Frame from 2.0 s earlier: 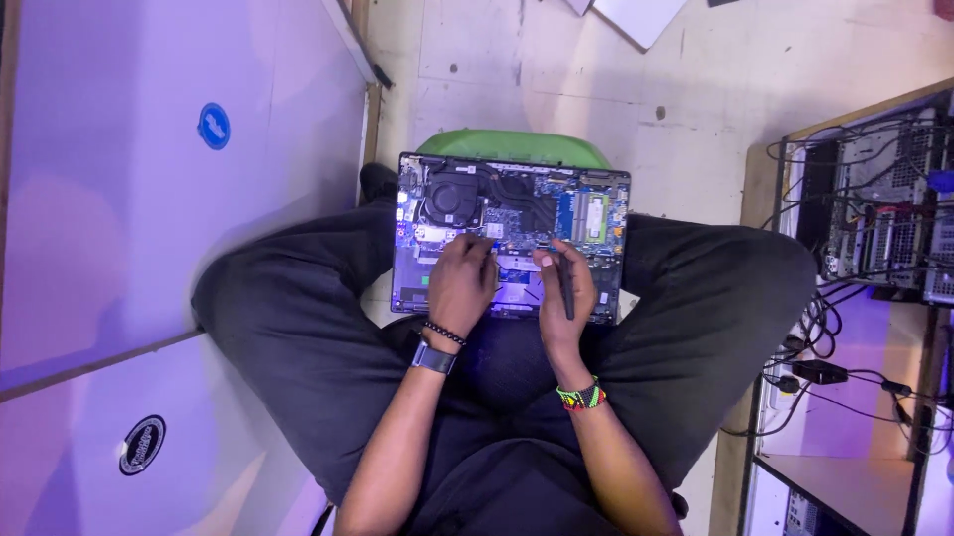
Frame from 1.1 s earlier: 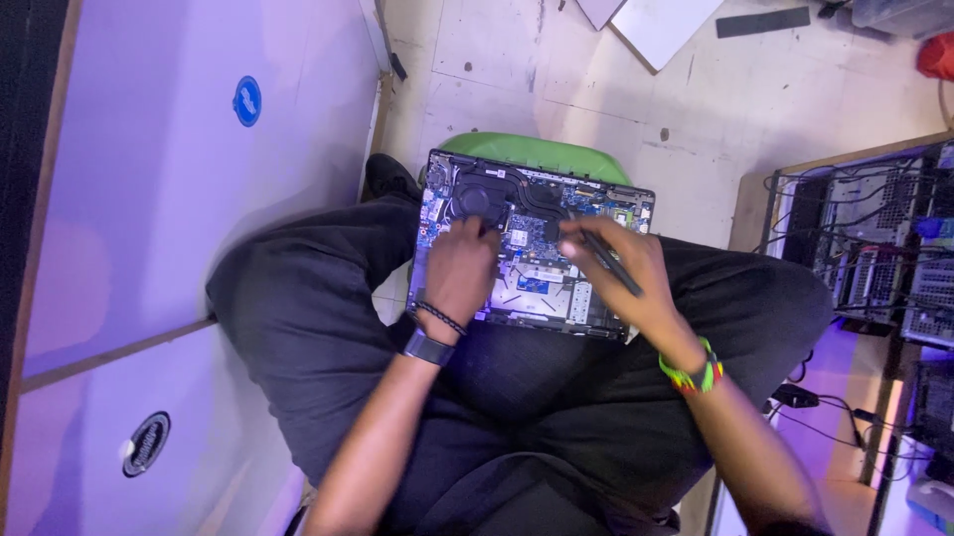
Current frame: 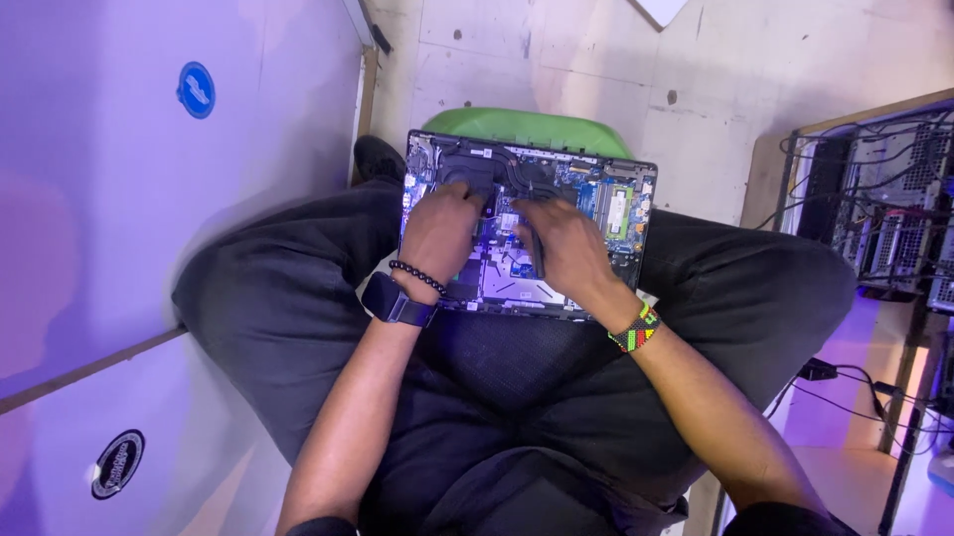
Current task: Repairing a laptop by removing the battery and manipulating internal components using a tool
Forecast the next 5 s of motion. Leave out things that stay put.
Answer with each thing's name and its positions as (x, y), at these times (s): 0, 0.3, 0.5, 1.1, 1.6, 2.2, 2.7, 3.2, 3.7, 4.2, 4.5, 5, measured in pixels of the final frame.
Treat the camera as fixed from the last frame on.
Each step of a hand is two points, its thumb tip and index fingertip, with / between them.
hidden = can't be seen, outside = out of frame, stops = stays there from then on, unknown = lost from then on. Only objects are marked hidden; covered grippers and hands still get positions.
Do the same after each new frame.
black precision screwdriver: (535, 250) (550, 218) (545, 220) (554, 218) (553, 216) (537, 227) (516, 245) (516, 248) (554, 213) (549, 205) (531, 212) (522, 214)
left hand: (469, 212)/(475, 211) (474, 218)/(476, 212) (474, 213)/(475, 209) (486, 225)/(491, 223) (490, 220)/(493, 220) (518, 216)/(499, 207) (511, 212)/(499, 209) (501, 213)/(490, 208) (492, 222)/(481, 210) (480, 224)/(483, 212) (475, 235)/(475, 223) (471, 243)/(479, 225)
right hand: (518, 231)/(516, 209) (529, 212)/(514, 193) (524, 211)/(513, 197) (530, 206)/(519, 193) (539, 212)/(530, 193) (533, 231)/(520, 209) (530, 245)/(518, 225) (535, 245)/(520, 233) (537, 213)/(525, 195) (515, 227)/(515, 207) (507, 225)/(513, 214) (506, 222)/(511, 214)

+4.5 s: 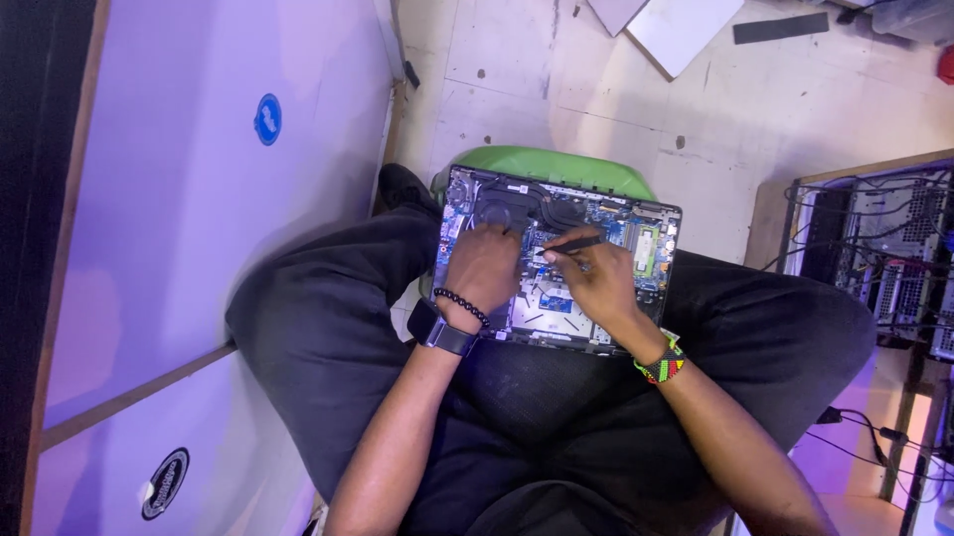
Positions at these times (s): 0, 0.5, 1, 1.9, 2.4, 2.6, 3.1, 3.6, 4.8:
black precision screwdriver: (571, 246) (562, 247) (557, 250) (562, 253) (560, 264) (562, 271) (545, 249) (562, 266) (555, 231)
left hand: (512, 264)/(512, 252) (509, 272)/(516, 255) (510, 275)/(516, 252) (543, 259)/(568, 254) (560, 272)/(564, 269) (556, 276)/(562, 262) (554, 256)/(552, 254) (559, 261)/(552, 258) (551, 255)/(567, 251)
right hand: (547, 256)/(554, 246) (546, 253)/(551, 246) (537, 256)/(548, 253) (556, 257)/(549, 235) (550, 262)/(554, 263) (554, 253)/(552, 272) (551, 252)/(541, 251) (554, 260)/(547, 265) (556, 255)/(548, 253)

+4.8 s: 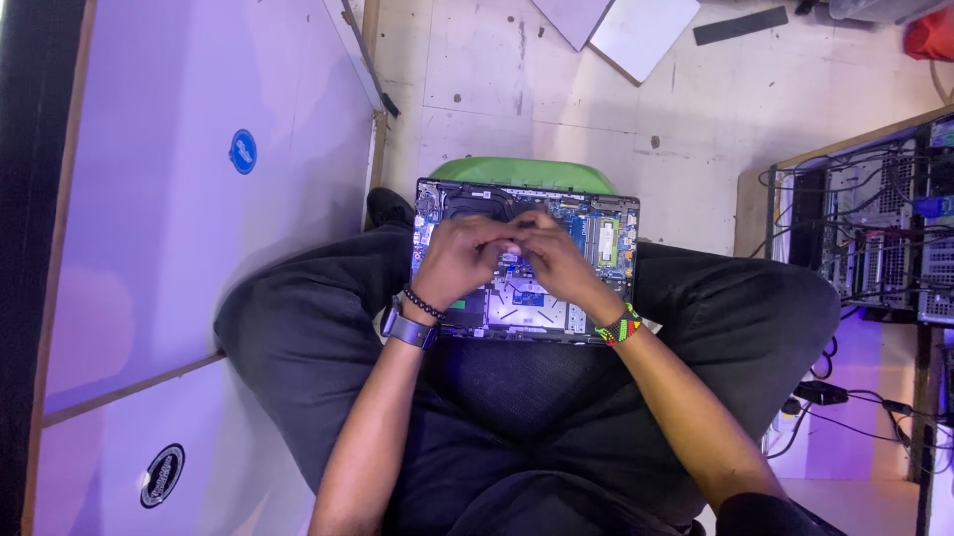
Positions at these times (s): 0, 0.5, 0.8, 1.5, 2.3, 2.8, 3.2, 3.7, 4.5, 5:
black precision screwdriver: (519, 228) (506, 237) (505, 238) (506, 234) (512, 230) (535, 215) (537, 213) (566, 194) (547, 222) (547, 214)
left hand: (509, 247)/(522, 241) (527, 249)/(502, 244) (523, 242)/(494, 245) (518, 244)/(504, 235) (518, 237)/(510, 218) (497, 241)/(502, 235) (509, 246)/(515, 231) (455, 243)/(450, 227) outside outside
right hand: (523, 251)/(514, 249) (525, 257)/(507, 242) (509, 260)/(503, 234) (513, 260)/(501, 230) (510, 253)/(507, 241) (522, 230)/(516, 215) (525, 228)/(521, 212) (553, 209)/(551, 189) (535, 237)/(529, 220) (535, 227)/(530, 206)

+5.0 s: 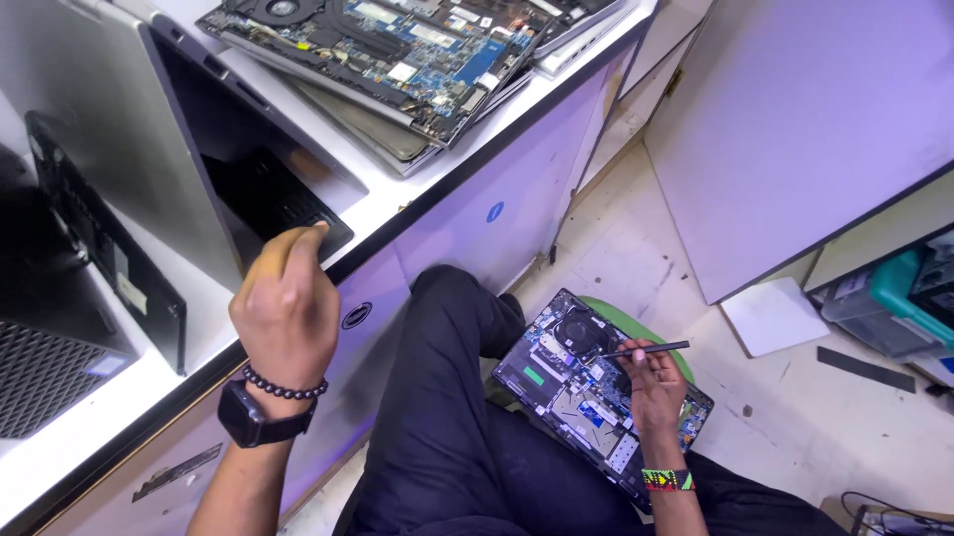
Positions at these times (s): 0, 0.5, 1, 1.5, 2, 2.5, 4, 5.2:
black precision screwdriver: (651, 350) (651, 349) (643, 351) (630, 354) (654, 356) (709, 363) (694, 350) (693, 357)
small wireless card with white label: (596, 371) (596, 371) (596, 371) (596, 371) (596, 371) (596, 371) hidden (645, 347)
left hand: (303, 260)/(325, 232) (333, 243)/(361, 216) (310, 238)/(333, 219) (269, 251)/(241, 172) (275, 245)/(239, 182) (471, 336)/(472, 316) (594, 374)/(593, 379) (571, 364)/(572, 360)
right hand: (639, 353)/(641, 340) (637, 352)/(640, 339) (631, 354)/(634, 341) (615, 362)/(618, 348) (634, 360)/(636, 348) (694, 363)/(692, 358) (673, 348)/(671, 341) (642, 353)/(659, 330)

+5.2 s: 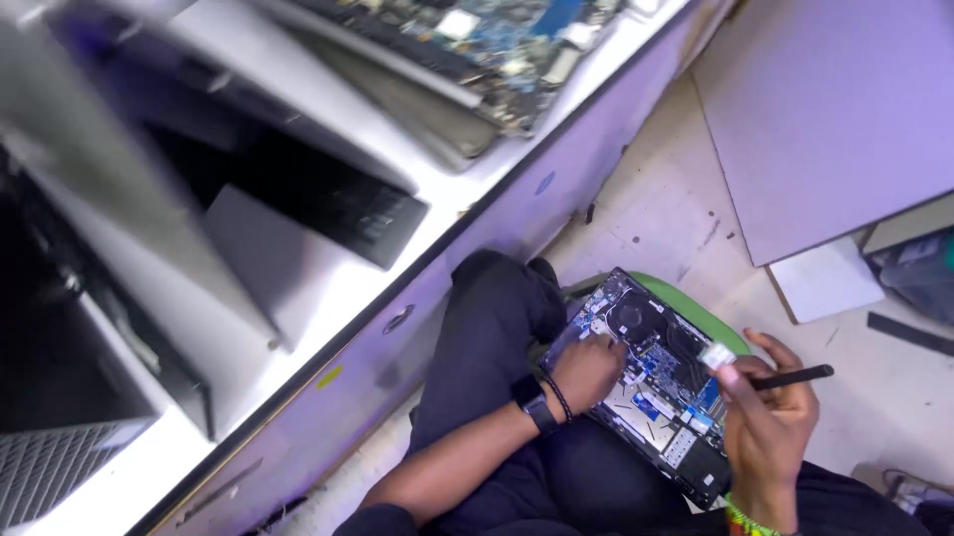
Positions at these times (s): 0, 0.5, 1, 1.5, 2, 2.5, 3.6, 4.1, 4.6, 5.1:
open black laptop with exposed motherboard: (648, 387) (648, 387) (648, 387) (656, 385) (668, 382) (664, 393) (650, 383) stops
black precision screwdriver: (784, 380) (316, 343) (653, 396) (709, 399) (758, 400) (751, 401) (654, 395) (707, 392) (720, 399) (726, 405)
small wireless card with white label: (717, 356) (320, 280) (216, 226) (216, 226) (216, 226) (216, 226) (216, 226) (216, 226) hidden hidden
left hand: (619, 358)/(619, 353) (616, 385)/(622, 381) (641, 392)/(642, 390) (622, 378)/(618, 372) (634, 384)/(624, 374) (641, 393)/(637, 382) (633, 387)/(650, 375) (634, 386)/(644, 382) (630, 382)/(646, 375) (622, 353)/(636, 350)
right hand: (718, 370)/(739, 342) (291, 314)/(301, 277) (623, 375)/(624, 364) (688, 388)/(692, 384) (733, 384)/(734, 381) (727, 388)/(729, 385) (642, 399)/(649, 412) (684, 391)/(688, 385) (700, 393)/(700, 387) (697, 393)/(709, 406)

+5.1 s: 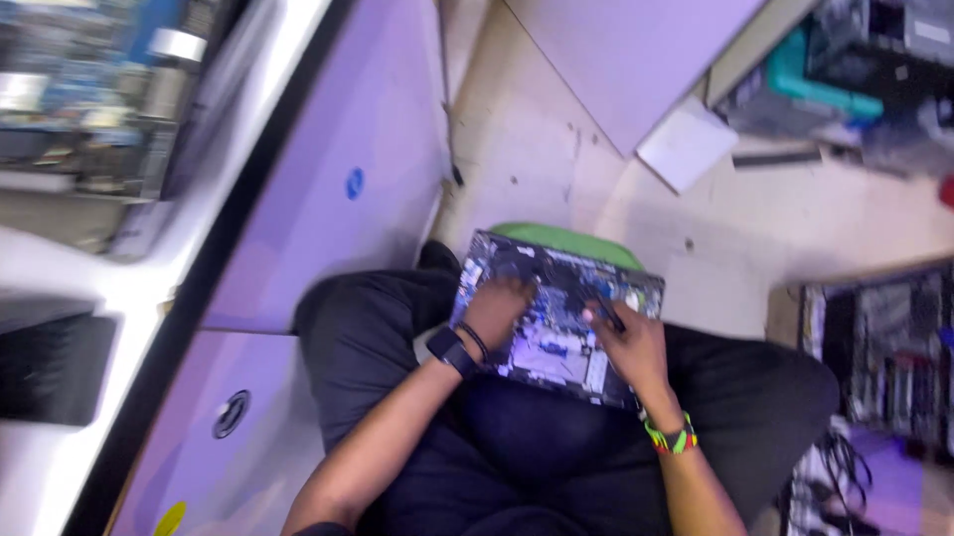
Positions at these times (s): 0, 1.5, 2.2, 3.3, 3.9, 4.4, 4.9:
black precision screwdriver: (611, 316) (713, 322) (728, 311) (731, 306) (765, 309) (668, 343) (642, 340)
left hand: (517, 305)/(528, 296) (526, 300)/(534, 259) (573, 356)/(587, 344) (590, 362)/(607, 342) (601, 365)/(610, 356) (601, 329)/(611, 317) (628, 297)/(626, 297)
right hand: (582, 317)/(599, 323) (680, 301)/(678, 296) (691, 299)/(685, 295) (694, 293)/(687, 290) (726, 293)/(720, 288) (658, 335)/(661, 334) (635, 338)/(637, 335)

